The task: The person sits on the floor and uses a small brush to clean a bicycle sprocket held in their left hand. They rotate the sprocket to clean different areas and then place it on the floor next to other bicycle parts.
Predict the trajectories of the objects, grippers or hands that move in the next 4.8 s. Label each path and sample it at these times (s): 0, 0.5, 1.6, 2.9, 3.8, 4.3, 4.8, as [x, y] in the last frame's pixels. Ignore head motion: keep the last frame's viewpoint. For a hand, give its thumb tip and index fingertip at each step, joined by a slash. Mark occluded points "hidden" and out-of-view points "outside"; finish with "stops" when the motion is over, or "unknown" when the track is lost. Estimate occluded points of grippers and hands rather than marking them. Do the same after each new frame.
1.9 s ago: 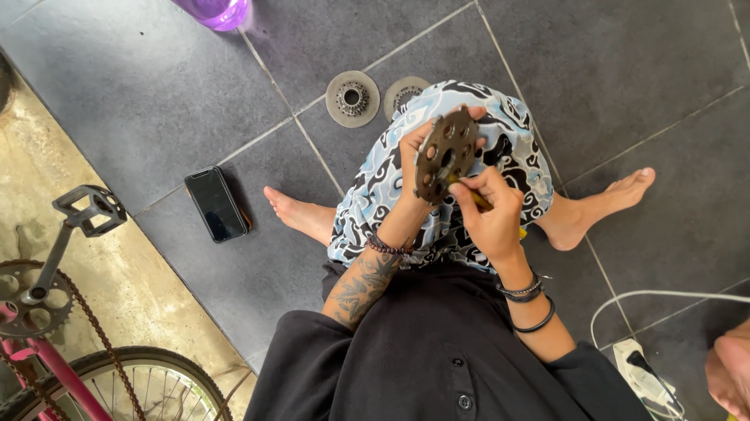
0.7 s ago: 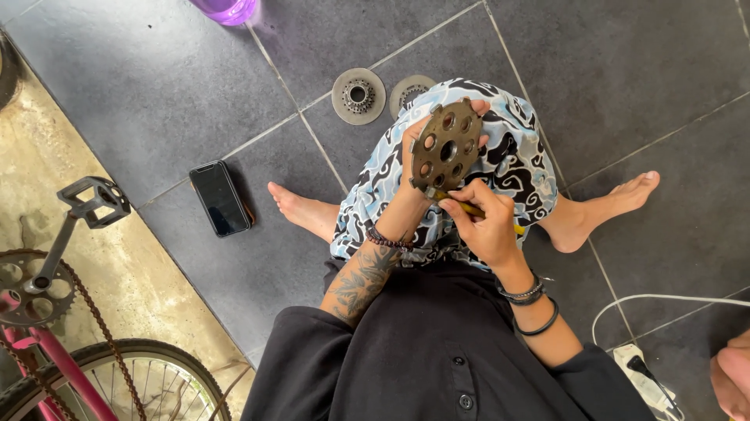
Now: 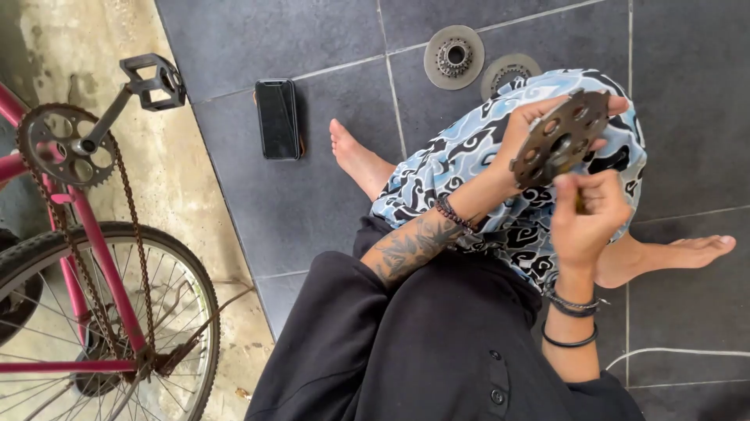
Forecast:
small yellow-handled brush: [574, 196] [556, 211] [581, 185] [580, 190] [557, 198] [565, 201] [567, 203]
left hand: [592, 126]/[612, 101] [583, 107]/[607, 96] [611, 119]/[626, 101] [597, 106]/[615, 90] [597, 113]/[613, 91] [566, 98]/[608, 100] [592, 119]/[612, 105]
right hand: [563, 176]/[571, 190] [545, 188]/[548, 198] [583, 167]/[580, 176] [574, 170]/[574, 180] [545, 176]/[548, 185] [547, 185]/[554, 195] [538, 196]/[549, 194]

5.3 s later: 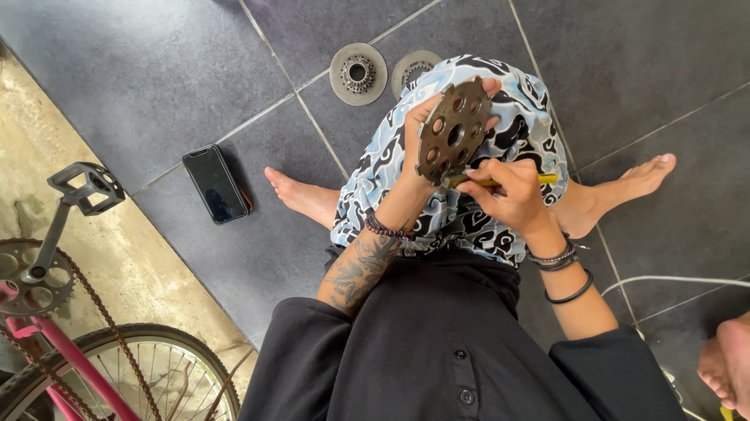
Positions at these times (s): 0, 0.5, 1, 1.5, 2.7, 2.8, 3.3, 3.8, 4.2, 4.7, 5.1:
small yellow-handled brush: [497, 181] [477, 181] [472, 193] [493, 179] [508, 128] [504, 149] [515, 130] [510, 132] [509, 120] [496, 134] [506, 135]
left hand: [469, 106]/[484, 87] [459, 104]/[480, 87] [463, 93]/[485, 82] [474, 101]/[484, 79] [473, 95]/[482, 78] [473, 91]/[489, 90] [476, 91]/[491, 79] [475, 98]/[486, 77] [458, 111]/[467, 99] [460, 99]/[474, 109] [472, 92]/[489, 82]
right hand: [461, 188]/[476, 182] [446, 183]/[456, 183] [439, 189]/[452, 191] [467, 166]/[479, 170] [496, 105]/[501, 117] [481, 128]/[489, 138] [505, 109]/[511, 122] [500, 110]/[504, 123] [496, 96]/[502, 110] [477, 113]/[486, 125] [495, 110]/[500, 124]

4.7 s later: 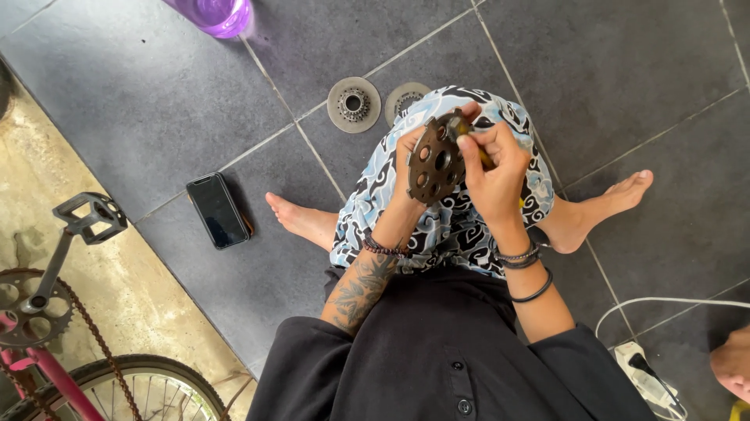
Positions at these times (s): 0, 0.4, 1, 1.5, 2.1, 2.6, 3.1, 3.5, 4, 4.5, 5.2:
perforated metal sprocket plate with hub: [441, 158] [443, 157] [446, 160] [412, 151] [443, 180] [421, 225] [387, 238] [387, 226] [408, 226] [370, 221] [416, 202]
small yellow-handled brush: [483, 156] [493, 156] [490, 162] [472, 212] [495, 229] [478, 271] [438, 267] [445, 248] [460, 253] [425, 234] [449, 225]
left hand: [449, 124]/[462, 133] [459, 118]/[473, 109] [463, 127]/[469, 108] [423, 98]/[445, 76] [410, 142]/[468, 111] [417, 204]/[411, 178] [378, 226]/[367, 184] [352, 229]/[348, 182] [371, 227]/[374, 184] [334, 229]/[334, 191] [390, 205]/[399, 171]
right hand: [465, 137]/[474, 148] [481, 134]/[486, 146] [473, 142]/[481, 151] [455, 200]/[454, 191] [475, 231]/[503, 188] [454, 314]/[447, 230] [396, 285]/[407, 237] [417, 235]/[417, 243] [443, 234]/[443, 249] [409, 218]/[408, 228] [442, 206]/[434, 210]

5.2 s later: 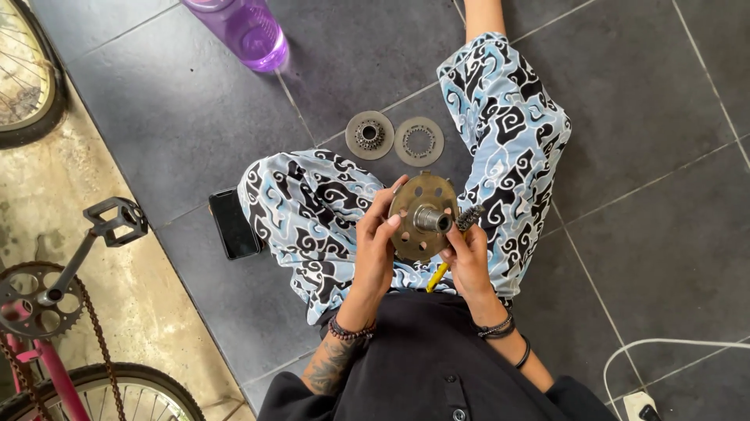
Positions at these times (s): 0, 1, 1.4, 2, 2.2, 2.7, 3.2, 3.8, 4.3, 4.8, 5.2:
perforated metal sprocket plate with hub: [423, 218] [414, 220] [416, 221] [425, 213] [439, 204] [441, 171] [446, 172] [432, 171] [431, 174] [433, 176] [442, 174]
small yellow-handled brush: [454, 244] [454, 245] [457, 246] [464, 247] [478, 239] [511, 185] [488, 203] [482, 193] [478, 199] [477, 202] [503, 177]
left hand: [399, 213]/[410, 184] [390, 209]/[393, 181] [392, 210]/[396, 180] [404, 205]/[406, 164] [420, 202]/[420, 153] [434, 173]/[426, 128] [433, 165]/[445, 181] [425, 175]/[431, 162] [429, 173]/[440, 162] [433, 178]/[442, 177] [438, 177]/[455, 157]
right hand: [448, 225]/[440, 230] [442, 234]/[438, 239] [444, 232]/[440, 240] [450, 237]/[449, 232] [460, 229]/[458, 227] [529, 195]/[521, 149] [478, 196]/[485, 199] [476, 182]/[481, 189] [464, 189]/[474, 193] [453, 193]/[469, 194] [480, 175]/[497, 173]

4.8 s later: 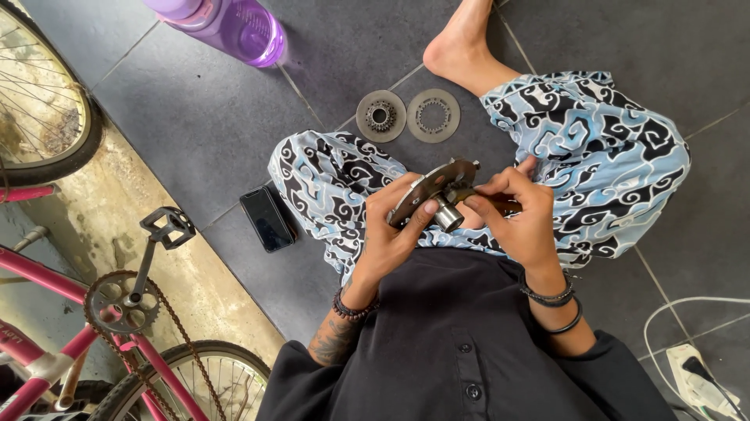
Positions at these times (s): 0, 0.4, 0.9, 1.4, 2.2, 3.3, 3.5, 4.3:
perforated metal sprocket plate with hub: [435, 194] [442, 198] [440, 199] [439, 195] [437, 198] [438, 143] [435, 135] [443, 123]
small yellow-handled brush: [489, 201] [516, 173] [495, 183] [495, 177] [510, 172] [491, 146] [481, 145] [481, 129]
left hand: [435, 197]/[444, 195] [437, 201]/[454, 179] [441, 202]/[456, 186] [437, 197]/[451, 186] [421, 201]/[446, 190] [412, 111]/[421, 121] [418, 110]/[414, 125] [432, 130]/[413, 105]
right hand: [463, 196]/[481, 193] [489, 175]/[510, 167] [471, 192]/[491, 182] [472, 180]/[494, 175] [474, 177]/[499, 171] [517, 141]/[488, 125] [462, 136]/[468, 126] [469, 128]/[475, 119]

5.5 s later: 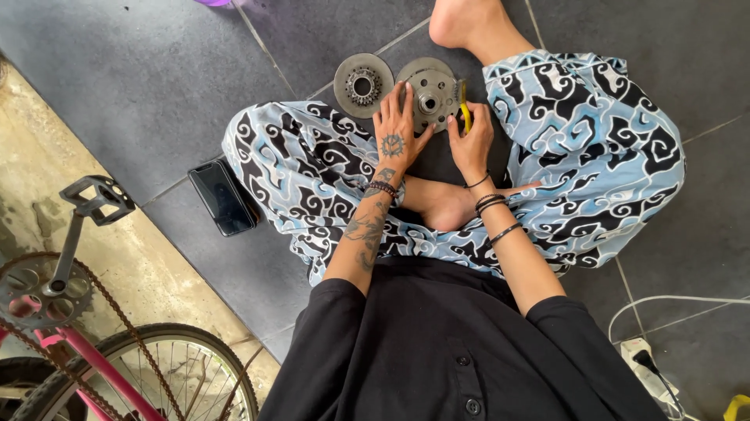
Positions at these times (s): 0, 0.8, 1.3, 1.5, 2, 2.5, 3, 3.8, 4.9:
small yellow-handled brush: [465, 115] [452, 105] [454, 103] [451, 114] [451, 117] [454, 119] [456, 121] [463, 116] [452, 113]
left hand: [433, 124]/[409, 84] [447, 126]/[415, 74] [446, 127]/[415, 74] [447, 126]/[415, 73] [448, 125]/[416, 72] [447, 126]/[415, 74] [448, 124]/[413, 73] [438, 133]/[416, 74] [426, 129]/[414, 82]
right hand: [452, 115]/[465, 102] [451, 108]/[444, 87] [455, 106]/[447, 83] [453, 119]/[445, 96] [452, 124]/[445, 102] [455, 127]/[448, 105] [458, 130]/[449, 109] [466, 118]/[456, 99] [449, 114]/[447, 100]

